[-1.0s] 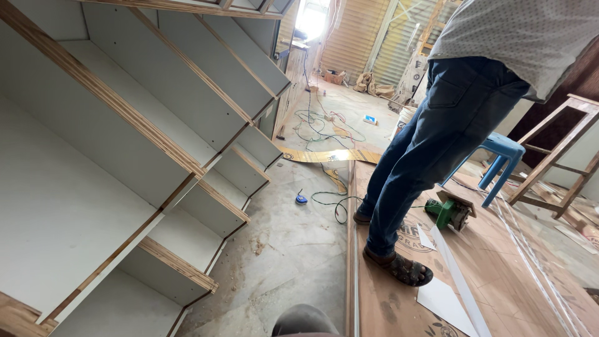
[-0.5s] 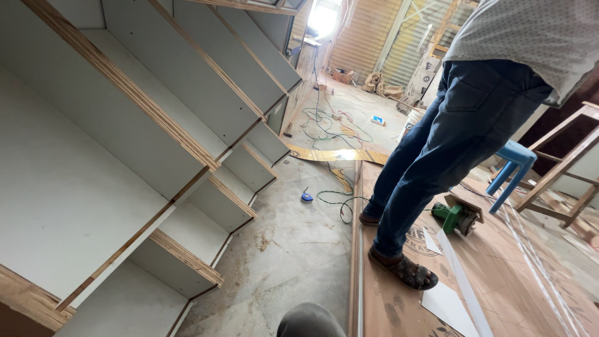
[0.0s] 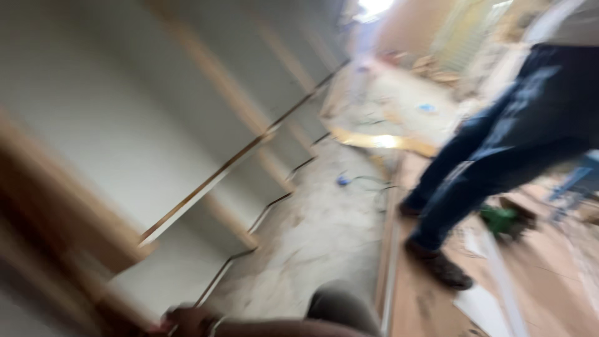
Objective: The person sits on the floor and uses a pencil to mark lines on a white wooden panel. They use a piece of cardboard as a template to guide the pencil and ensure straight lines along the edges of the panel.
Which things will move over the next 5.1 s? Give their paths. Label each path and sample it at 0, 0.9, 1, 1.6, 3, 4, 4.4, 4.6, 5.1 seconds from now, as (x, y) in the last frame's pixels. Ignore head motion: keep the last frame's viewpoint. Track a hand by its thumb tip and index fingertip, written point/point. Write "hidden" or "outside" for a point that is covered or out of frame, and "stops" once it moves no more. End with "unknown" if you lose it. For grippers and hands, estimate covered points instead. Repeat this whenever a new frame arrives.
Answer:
pink pencil: hidden (193, 278) (221, 285) (208, 329) (199, 328) (203, 322) (210, 325) (202, 329) (189, 329)
left hand: (210, 273)/(196, 265) (157, 324)/(131, 324) (151, 324)/(131, 324) outside/(131, 331) outside/(127, 333) (122, 334)/(121, 329) outside outside outside/(132, 336)
right hand: outside/(171, 331) (189, 291)/(188, 297) (215, 278)/(207, 290) (201, 327)/(204, 332) (200, 322)/(193, 336) (204, 311)/(198, 326) (210, 315)/(204, 330) (203, 322)/(195, 336) (187, 326)/outside

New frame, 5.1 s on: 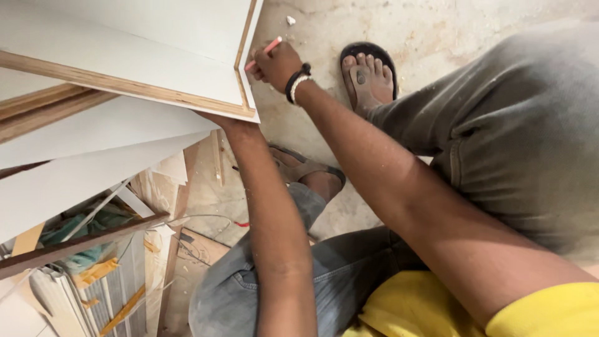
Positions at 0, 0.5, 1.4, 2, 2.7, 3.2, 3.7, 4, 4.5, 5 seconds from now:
pink pencil: (263, 53) (273, 64) (274, 65) (271, 55) (259, 67) (218, 141) (273, 146) (477, 206) (483, 175) hidden
white four-sided template piece: (211, 111) (210, 97) (214, 89) (216, 103) (207, 93) (216, 152) outside outside (327, 213) outside
left hand: (185, 96)/(202, 65) (181, 84)/(186, 58) (181, 74)/(186, 50) (189, 81)/(200, 58) (185, 86)/(198, 56) (173, 148)/(190, 100) outside outside (154, 135)/(273, 152) unknown
right hand: (258, 50)/(257, 70) (269, 57)/(266, 79) (270, 63)/(266, 78) (268, 51)/(261, 65) (234, 72)/(255, 96) (191, 143)/(208, 143) (247, 159)/(233, 132) (387, 202)/(325, 184) (466, 138)/(406, 130) outside

